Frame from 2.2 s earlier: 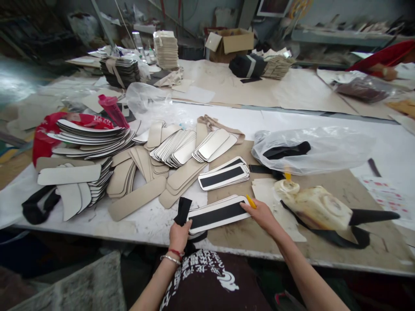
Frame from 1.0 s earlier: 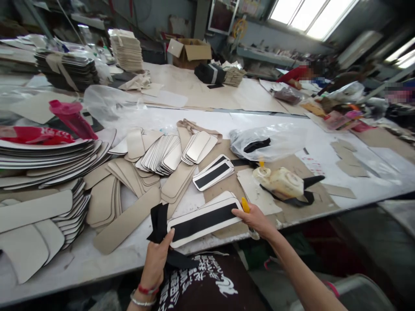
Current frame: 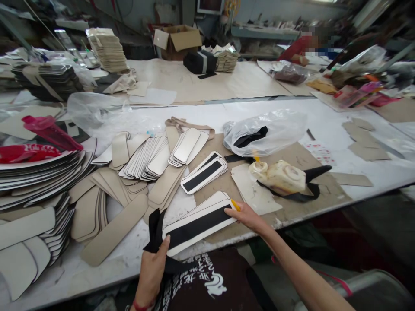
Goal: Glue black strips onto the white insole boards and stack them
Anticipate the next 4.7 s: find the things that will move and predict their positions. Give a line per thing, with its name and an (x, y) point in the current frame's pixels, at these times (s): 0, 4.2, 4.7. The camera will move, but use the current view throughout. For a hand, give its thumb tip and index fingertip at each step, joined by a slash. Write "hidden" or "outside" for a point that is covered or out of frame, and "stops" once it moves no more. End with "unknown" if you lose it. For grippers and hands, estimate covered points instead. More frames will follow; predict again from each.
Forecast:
yellow glue brush: (235, 205) hidden (213, 214)
bunch of black strips: (155, 233) (175, 216) (175, 217)
white insole board with black strip: (198, 226) (204, 174) (204, 174)
left hand: (169, 236)/(164, 229) (184, 223)/(181, 231) (182, 224)/(180, 231)

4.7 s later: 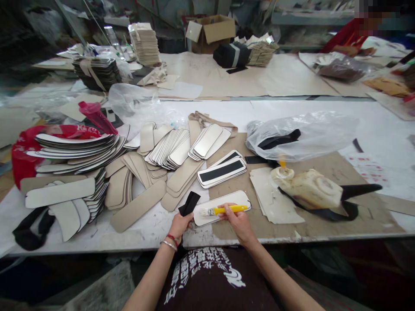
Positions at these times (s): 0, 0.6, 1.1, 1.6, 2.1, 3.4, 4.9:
yellow glue brush: (227, 210) (244, 205) (256, 203) (241, 212) (239, 208) (226, 205) (206, 213)
bunch of black strips: (189, 206) (190, 206) (189, 205) (189, 206) (185, 206) (198, 213) (185, 218)
black strip: hidden hidden hidden hidden hidden (212, 204) (224, 221)
left hand: (194, 213)/(192, 219) (193, 214)/(192, 219) (194, 213)/(192, 220) (194, 213)/(193, 219) (194, 215)/(192, 216) (214, 220)/(213, 217) (193, 219)/(193, 223)
right hand: (226, 206)/(221, 207) (243, 203)/(241, 202) (255, 203)/(251, 198) (236, 211)/(232, 205) (235, 210)/(232, 204) (215, 202)/(218, 209) (205, 216)/(210, 217)

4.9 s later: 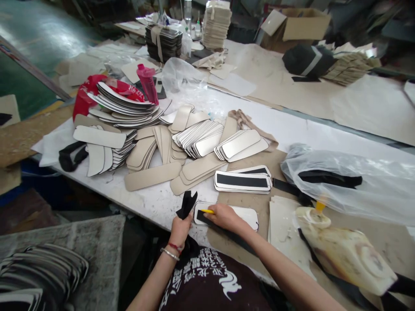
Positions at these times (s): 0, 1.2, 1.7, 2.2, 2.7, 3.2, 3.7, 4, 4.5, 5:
yellow glue brush: (208, 212) (253, 213) (251, 210) (251, 209) (251, 210) (250, 209) (251, 209) (250, 209) (250, 209) (254, 210)
bunch of black strips: (187, 206) (191, 201) (190, 199) (191, 199) (193, 200) (191, 197) (192, 195) stops
black strip: (224, 230) (225, 214) (222, 213) (225, 213) stops
left hand: (194, 211)/(192, 215) (197, 211)/(194, 219) (198, 209)/(194, 218) (200, 209)/(195, 217) (200, 208)/(193, 206) (203, 206)/(197, 216) unknown
right hand: (207, 215)/(211, 218) (252, 216)/(252, 218) (251, 213)/(252, 214) (250, 213)/(251, 215) (250, 213)/(251, 215) (250, 213)/(251, 215) (250, 213)/(251, 215) (250, 213)/(251, 215) (250, 213)/(251, 215) (252, 213)/(255, 216)

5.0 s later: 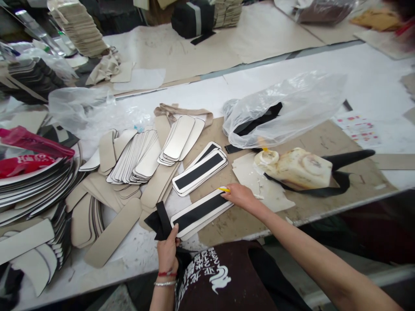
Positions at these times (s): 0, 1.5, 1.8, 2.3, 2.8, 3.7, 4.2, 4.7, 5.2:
yellow glue brush: (224, 190) (238, 214) (242, 220) (240, 223) (240, 219) (240, 212) (243, 214) (245, 213) (237, 182)
bunch of black strips: (160, 223) (150, 230) (145, 234) (133, 242) (133, 240) (137, 244) (139, 248) (144, 244) (151, 215)
white insole board: (201, 212) (195, 226) (195, 228) (189, 234) (190, 232) (192, 232) (196, 233) (196, 231) (196, 199)
black strip: (201, 212) (194, 229) (193, 231) (186, 238) (187, 235) (191, 234) (195, 235) (195, 232) (195, 200)
left hand: (178, 225)/(176, 233) (168, 240)/(167, 237) (163, 241)/(160, 233) (151, 248)/(153, 243) (153, 246)/(152, 236) (160, 247)/(156, 235) (160, 250)/(160, 236) (161, 246)/(163, 240) (169, 216)/(167, 226)
right hand: (224, 194)/(228, 194) (228, 213)/(233, 217) (227, 219)/(237, 225) (223, 221)/(235, 224) (224, 218)/(236, 222) (226, 213)/(236, 217) (227, 214)/(234, 216) (230, 207)/(233, 212) (225, 174)/(233, 181)

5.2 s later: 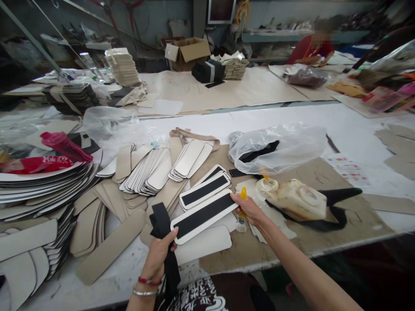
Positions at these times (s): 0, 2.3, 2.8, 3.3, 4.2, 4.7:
yellow glue brush: (243, 203) (274, 180) (283, 180) (299, 201) (211, 236) (236, 224)
bunch of black strips: (161, 225) hidden hidden (169, 233) (168, 237) (164, 237)
white insole board: (204, 215) (202, 191) stops
black strip: (204, 215) (202, 191) stops
right hand: (232, 194)/(238, 202) (272, 180)/(270, 182) (285, 178)/(280, 178) (291, 196)/(290, 196) (209, 234)/(211, 233) (233, 222)/(231, 220)

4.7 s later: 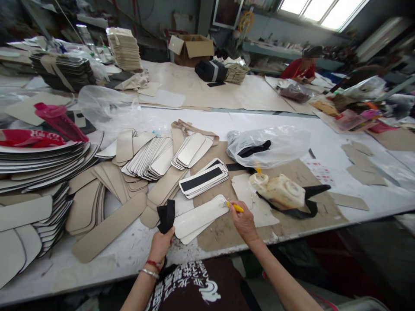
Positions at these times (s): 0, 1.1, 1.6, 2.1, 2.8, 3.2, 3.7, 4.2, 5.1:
yellow glue brush: (234, 206) (214, 209) (206, 211) (211, 206) (208, 203) (210, 202) (240, 195) (203, 219) (186, 219)
bunch of black strips: (166, 218) (163, 222) (179, 224) (181, 224) (177, 232) (177, 232) (164, 244) (153, 247) (165, 228)
black strip: hidden hidden (190, 215) (197, 212) (193, 213) (195, 214) (227, 195) (209, 232) (201, 229)
left hand: (175, 227)/(172, 238) (176, 227)/(180, 233) (195, 228)/(197, 229) (201, 224)/(200, 225) (196, 223)/(197, 223) (192, 225)/(194, 222) (180, 243)/(174, 238) (161, 254)/(162, 245) (179, 227)/(176, 228)
right hand: (232, 205)/(230, 204) (207, 208)/(207, 216) (196, 212)/(202, 218) (203, 205)/(209, 214) (198, 205)/(203, 214) (201, 202)/(205, 210) (228, 190)/(226, 187) (199, 223)/(203, 227) (186, 223)/(190, 222)

